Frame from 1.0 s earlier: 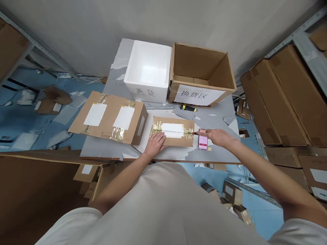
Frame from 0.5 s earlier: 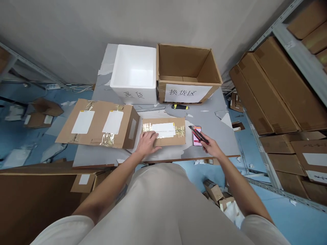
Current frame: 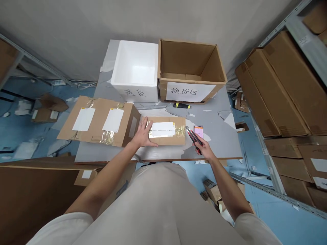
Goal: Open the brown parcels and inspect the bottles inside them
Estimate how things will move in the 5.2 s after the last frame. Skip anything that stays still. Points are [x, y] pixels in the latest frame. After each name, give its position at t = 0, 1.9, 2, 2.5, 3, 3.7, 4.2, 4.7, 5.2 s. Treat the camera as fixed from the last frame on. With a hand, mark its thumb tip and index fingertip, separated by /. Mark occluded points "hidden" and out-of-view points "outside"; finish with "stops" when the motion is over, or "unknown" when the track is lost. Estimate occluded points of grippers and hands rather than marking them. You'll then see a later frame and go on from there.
red and black utility knife: [194, 138] [175, 105] [177, 106] [180, 151] [188, 125] [189, 137] [191, 140] [192, 151] [193, 141]
left hand: [158, 147]/[153, 121] [151, 148]/[150, 144] [151, 146]/[149, 140] [156, 111]/[155, 104] [145, 140]/[138, 134] [161, 148]/[156, 128] [161, 148]/[157, 130] stops
right hand: [195, 143]/[195, 133] [175, 111]/[175, 108] [178, 113]/[178, 110] [181, 152]/[182, 150] [188, 127]/[189, 124] [191, 140]/[192, 132] [193, 144]/[191, 135] [194, 156]/[191, 147] [192, 145]/[194, 139]

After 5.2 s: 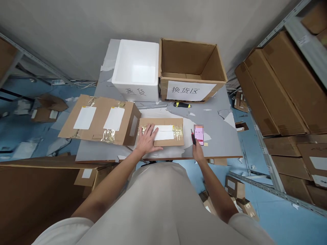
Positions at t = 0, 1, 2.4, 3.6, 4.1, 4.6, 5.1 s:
small brown cardboard parcel: [161, 132] [161, 132] [160, 132] [164, 136] [167, 138] [164, 137] [163, 133]
red and black utility knife: [194, 139] [173, 150] stops
crumpled packing paper: hidden hidden [161, 130] [154, 137] [160, 132] [156, 130] [158, 135]
left hand: [162, 147]/[159, 129] [157, 151]/[160, 140] [155, 140]/[155, 124] [149, 131]/[152, 129] [146, 128]/[149, 126] [147, 129]/[148, 125] [154, 138]/[153, 136]
right hand: [193, 144]/[195, 137] [172, 128]/[171, 119] [165, 145]/[167, 145] [161, 141]/[156, 136] [166, 141]/[159, 143] [163, 138]/[160, 140] [162, 132]/[162, 131]

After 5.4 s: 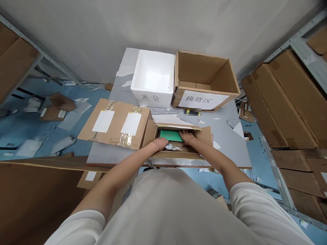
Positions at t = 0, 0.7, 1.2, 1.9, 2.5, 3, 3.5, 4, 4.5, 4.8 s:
small brown cardboard parcel: [177, 141] [181, 137] [179, 143] [183, 136] [182, 123] [182, 121] [183, 124] [182, 127] stops
green product box: [172, 136] [186, 132] [184, 130] [190, 127] [196, 124] [174, 147] [176, 150] [177, 149] [176, 150] [173, 149]
crumpled packing paper: [172, 147] [180, 129] stops
left hand: [164, 147]/[166, 148] [166, 148]/[170, 146] [171, 159]/[172, 145] [169, 148]/[161, 127] [172, 136]/[162, 119] [170, 135]/[162, 117] [167, 136]/[164, 122] [174, 149]/[176, 146] [174, 150]/[176, 145] [175, 152]/[172, 138]
right hand: [185, 144]/[179, 133] [194, 134]/[189, 125] [193, 133]/[189, 124] [201, 129]/[196, 122] [211, 132]/[205, 121] [181, 148]/[176, 146] [176, 154]/[172, 144] [182, 154]/[180, 157] [182, 147]/[177, 141] [173, 148]/[177, 141]

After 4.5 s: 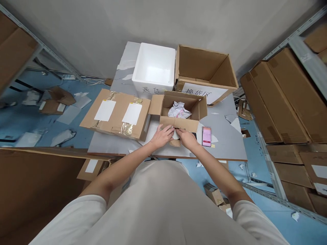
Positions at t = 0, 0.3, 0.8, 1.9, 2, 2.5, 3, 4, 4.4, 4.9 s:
green product box: [175, 137] [172, 136] [172, 136] [178, 146] [178, 146] [178, 146] [178, 146] [178, 146] [178, 146] [176, 144]
pale green bottle: hidden hidden hidden [182, 112] [180, 114] [181, 125] [187, 129] [182, 122] [181, 119] [182, 122]
left hand: [173, 138]/[175, 135] [174, 141]/[171, 128] [174, 143]/[171, 132] [184, 132]/[181, 120] [184, 132]/[181, 120] [183, 143]/[173, 128] [177, 147]/[178, 140] [174, 142]/[174, 133] [171, 138]/[172, 132] [167, 132]/[182, 137]
right hand: [181, 136]/[176, 131] [172, 138]/[175, 131] [173, 139]/[174, 130] unknown

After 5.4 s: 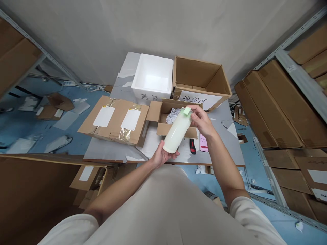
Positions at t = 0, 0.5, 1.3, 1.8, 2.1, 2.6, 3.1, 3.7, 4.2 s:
pale green bottle: [177, 131] [181, 129] [180, 138] [171, 145] [169, 145] [167, 145] [167, 145] hidden hidden
left hand: [163, 139]/[178, 147] [166, 148]/[167, 142] [167, 147]/[167, 137] [166, 147]/[164, 138] [166, 147]/[163, 138] [162, 147]/[160, 140] [161, 149]/[163, 142] [166, 153]/[167, 139] [167, 153]/[167, 140]
right hand: [192, 114]/[186, 109] [194, 116]/[194, 111] [187, 137]/[189, 129] [170, 149]/[170, 145] [168, 148]/[169, 145] [171, 152]/[169, 149] [170, 139]/[169, 139] [174, 145]/[169, 138] [172, 147]/[169, 141]

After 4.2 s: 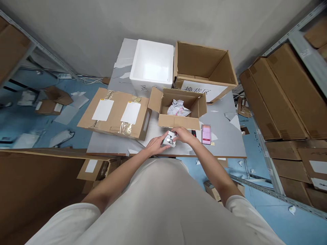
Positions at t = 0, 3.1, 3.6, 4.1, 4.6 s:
small brown cardboard parcel: [179, 109] [178, 111] [177, 124] [239, 169] [238, 207]
left hand: [169, 147]/[169, 133] [161, 125]/[159, 121] [160, 134]/[158, 128] [201, 171]/[204, 149] [212, 189]/[217, 181]
right hand: [174, 141]/[170, 134] [191, 127]/[193, 119] [188, 142]/[192, 134] [234, 212]/[237, 204] unknown

